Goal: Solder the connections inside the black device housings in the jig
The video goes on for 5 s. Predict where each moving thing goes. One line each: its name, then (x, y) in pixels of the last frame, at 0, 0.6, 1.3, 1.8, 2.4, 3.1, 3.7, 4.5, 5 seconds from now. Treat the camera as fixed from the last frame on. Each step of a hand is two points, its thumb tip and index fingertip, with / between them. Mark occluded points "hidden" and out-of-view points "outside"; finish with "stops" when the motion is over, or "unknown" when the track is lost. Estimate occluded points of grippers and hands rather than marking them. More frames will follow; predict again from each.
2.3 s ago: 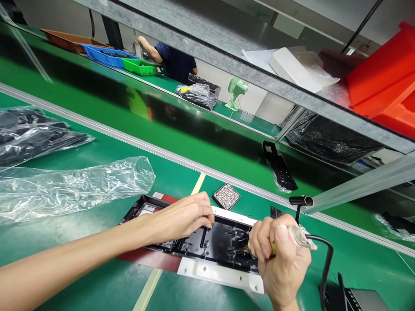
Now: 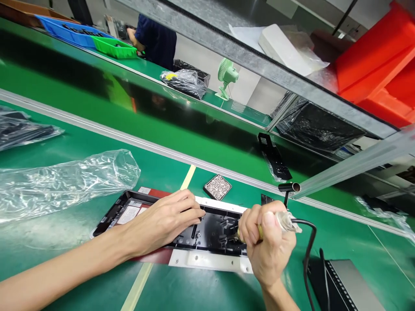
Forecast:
soldering iron with yellowish taped handle: (261, 230) (264, 232) (269, 224) (268, 225) (267, 227) stops
left hand: (197, 219)/(206, 219) (249, 212)/(248, 207) (298, 218)/(291, 221) (297, 221)/(283, 230) (295, 221)/(284, 231) (295, 224)/(281, 232) (298, 228)/(278, 233) (295, 226)/(281, 233) (298, 226)/(281, 235)
right hand: (267, 208)/(262, 223) (273, 211)/(260, 220) (290, 232)/(254, 230) (278, 218)/(262, 232) (281, 222)/(260, 230) (278, 227)/(261, 235) (279, 228)/(261, 234) unknown

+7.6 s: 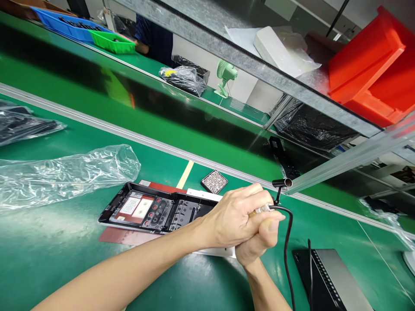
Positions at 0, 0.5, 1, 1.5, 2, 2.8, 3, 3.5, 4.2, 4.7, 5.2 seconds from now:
left hand: (279, 212)/(263, 219) (278, 213)/(262, 219) (278, 213)/(263, 219) (279, 213)/(264, 219) (278, 213)/(264, 220) (265, 204)/(282, 180) (220, 185)/(232, 173) (182, 198)/(185, 193) (183, 200)/(184, 194) (185, 201)/(185, 191) (186, 201)/(186, 190)
right hand: (267, 216)/(247, 226) (267, 217)/(248, 224) (270, 218)/(249, 220) (269, 217)/(249, 227) (269, 218)/(249, 227) (276, 213)/(246, 210) (270, 206)/(252, 208) (260, 203)/(249, 213) (278, 197)/(264, 219) (275, 199)/(260, 222) (270, 205)/(262, 224)

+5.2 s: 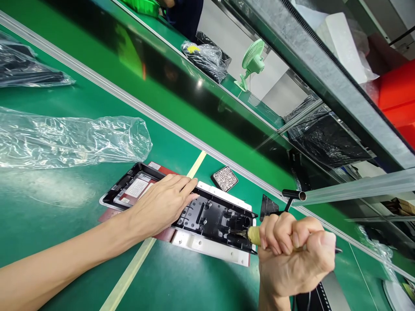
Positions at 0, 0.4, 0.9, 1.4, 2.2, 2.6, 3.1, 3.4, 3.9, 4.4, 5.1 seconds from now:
left hand: (197, 196)/(197, 183) (197, 195)/(198, 182) (198, 196)/(198, 182) (197, 196)/(198, 182) (198, 196)/(198, 181) (197, 197)/(198, 181) (197, 197)/(198, 181) (198, 196)/(198, 183) (199, 203)/(189, 206) (199, 210)/(188, 208) (200, 209)/(187, 208)
right hand: (308, 227)/(300, 249) (317, 228)/(297, 251) (319, 228)/(296, 252) (318, 227)/(297, 251) (318, 228)/(297, 252) (320, 230)/(296, 252) (317, 231)/(296, 253) (319, 229)/(296, 252) (317, 228)/(296, 252) (320, 228)/(296, 252) (313, 228)/(295, 252)

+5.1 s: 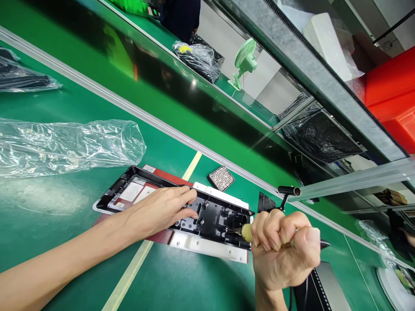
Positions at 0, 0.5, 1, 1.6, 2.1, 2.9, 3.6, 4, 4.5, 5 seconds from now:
soldering iron with yellowish taped handle: (271, 234) (272, 234) (272, 234) (271, 234) (272, 235) (290, 221) (277, 211) (274, 210) (273, 206) (276, 207)
left hand: (196, 210)/(183, 209) (194, 210)/(183, 209) (193, 211)/(184, 209) (193, 213)/(183, 208) (194, 213)/(183, 208) (194, 211)/(185, 208) (194, 211)/(185, 208) (193, 210)/(185, 208) (193, 211)/(184, 208) (203, 211)/(195, 210)
right hand: (303, 222)/(287, 246) (307, 219)/(286, 244) (308, 219)/(287, 245) (306, 217)/(286, 244) (302, 216)/(286, 242) (336, 204)/(317, 224) (306, 191)/(289, 211) (300, 189)/(283, 209) (301, 182)/(281, 203) (299, 183)/(279, 202)

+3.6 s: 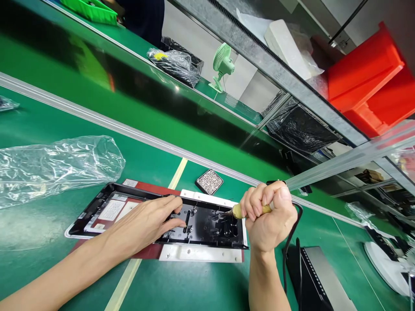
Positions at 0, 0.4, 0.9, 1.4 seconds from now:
left hand: (182, 219)/(173, 218) (182, 219)/(173, 218) (181, 219)/(171, 218) (189, 219)/(182, 218)
right hand: (280, 184)/(267, 205) (275, 183)/(262, 204) (275, 177)/(261, 198) (274, 178)/(259, 198)

